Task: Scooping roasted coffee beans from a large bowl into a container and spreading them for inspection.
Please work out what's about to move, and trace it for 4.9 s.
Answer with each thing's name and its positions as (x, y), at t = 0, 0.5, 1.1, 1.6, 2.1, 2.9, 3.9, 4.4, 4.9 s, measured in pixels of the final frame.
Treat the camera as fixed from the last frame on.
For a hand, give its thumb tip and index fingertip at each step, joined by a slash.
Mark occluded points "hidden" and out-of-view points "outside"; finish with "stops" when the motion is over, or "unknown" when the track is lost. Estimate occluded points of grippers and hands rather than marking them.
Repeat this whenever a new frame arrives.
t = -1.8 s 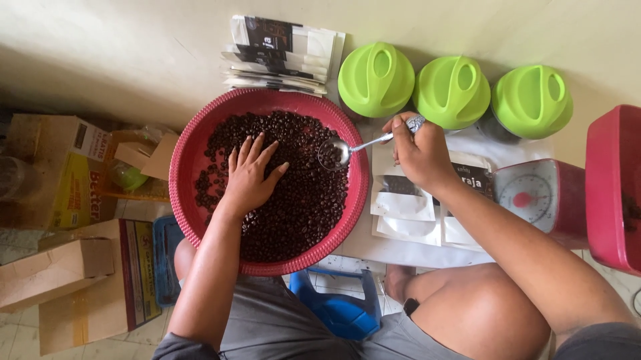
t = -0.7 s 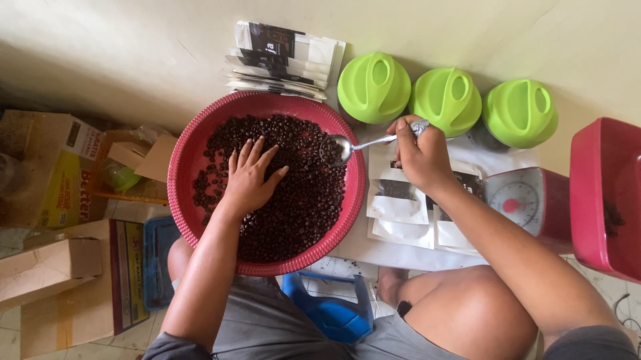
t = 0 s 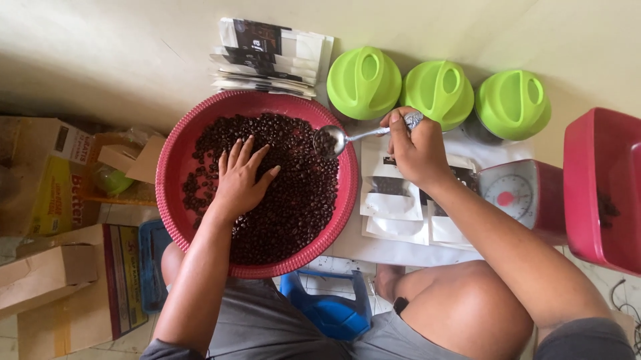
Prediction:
metal ladle: (359, 136) (364, 138) (411, 137) (618, 174) outside (375, 172) (322, 166) (336, 154) (339, 152)
left hand: (278, 169)/(267, 147) (280, 168)/(268, 147) (291, 171)/(283, 149) (329, 197)/(326, 170) (325, 189)/(321, 164) (276, 168)/(257, 145) (262, 158)/(278, 122) (264, 160)/(275, 125) (267, 162)/(276, 130)
right hand: (395, 114)/(380, 129) (402, 114)/(386, 128) (466, 106)/(443, 123) outside outside (393, 165)/(390, 162) (336, 151)/(329, 159) (363, 133)/(353, 145) (372, 128)/(360, 141)

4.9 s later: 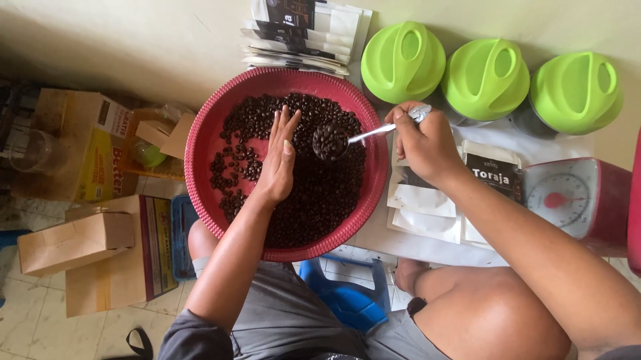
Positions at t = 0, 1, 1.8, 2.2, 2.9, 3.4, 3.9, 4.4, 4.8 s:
right hand: (399, 112)/(386, 125) (405, 111)/(391, 125) (405, 114)/(392, 128) (407, 113)/(393, 126) (408, 114)/(394, 128) (407, 113)/(393, 126) (410, 111)/(396, 124) stops

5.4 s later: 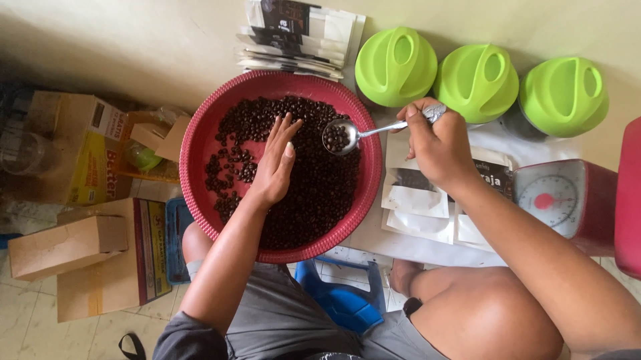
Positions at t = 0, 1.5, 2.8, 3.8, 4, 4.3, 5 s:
metal ladle: (375, 131) (400, 139) outside (486, 130) (388, 138) (361, 134) (336, 161)
left hand: (291, 147)/(300, 122) (291, 147)/(306, 133) (320, 167)/(311, 139) (311, 151)/(304, 133) (302, 146)/(292, 130) (300, 146)/(280, 128) (288, 142)/(298, 112)
right hand: (414, 110)/(399, 123) (440, 118)/(425, 131) outside (527, 140)/(519, 139) (408, 137)/(406, 132) (372, 134)/(368, 129) (346, 151)/(340, 155)

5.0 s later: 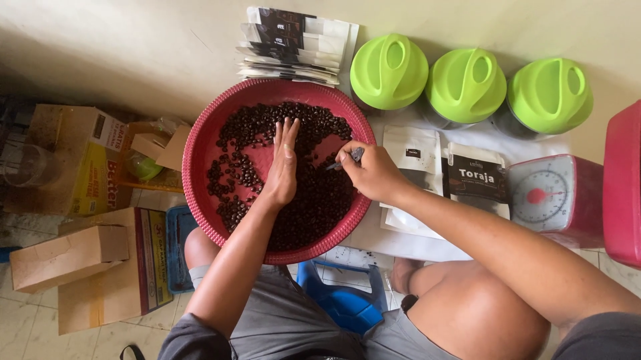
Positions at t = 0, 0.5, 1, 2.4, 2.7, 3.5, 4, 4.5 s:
metal ladle: (335, 165) (348, 155) (354, 151) (363, 148) stops
left hand: (289, 147)/(298, 120) (289, 152)/(301, 128) (306, 154)/(308, 140) (299, 151)/(308, 140) stops
right hand: (345, 155)/(339, 159) (376, 132)/(368, 139) (383, 129)/(376, 139) (392, 124)/(383, 134) (393, 125)/(383, 135) (398, 121)/(388, 132) stops

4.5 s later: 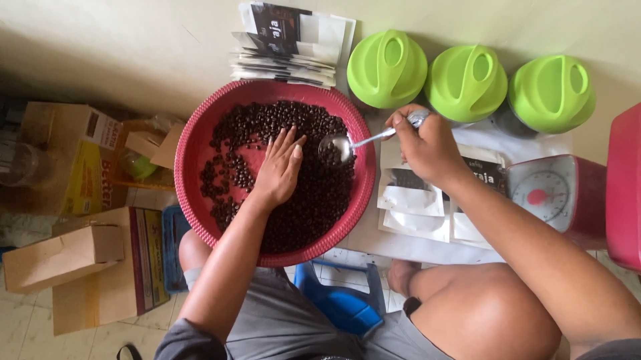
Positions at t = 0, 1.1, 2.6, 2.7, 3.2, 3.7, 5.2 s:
metal ladle: (365, 142) (369, 135) (444, 131) (469, 137) outside outside (357, 141)
right hand: (399, 116)/(389, 126) (405, 110)/(393, 122) (506, 112)/(493, 119) (539, 124)/(527, 130) outside outside (368, 140)/(365, 136)

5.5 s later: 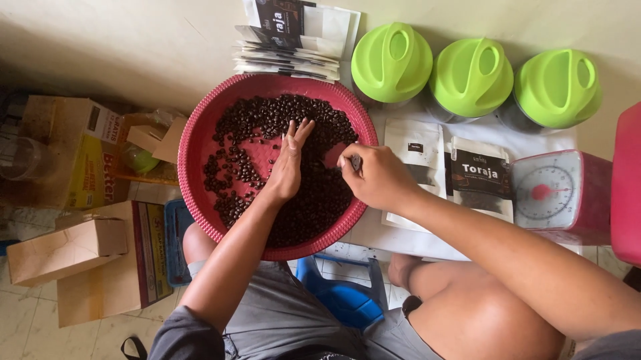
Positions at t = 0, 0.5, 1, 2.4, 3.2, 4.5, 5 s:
metal ladle: (340, 165) (343, 159) (360, 142) (368, 134) (374, 128) (373, 132) (371, 134)
right hand: (346, 161)/(344, 163) (362, 141)/(356, 148) (389, 123)/(381, 133) (401, 115)/(388, 126) (410, 110)/(396, 121) stops

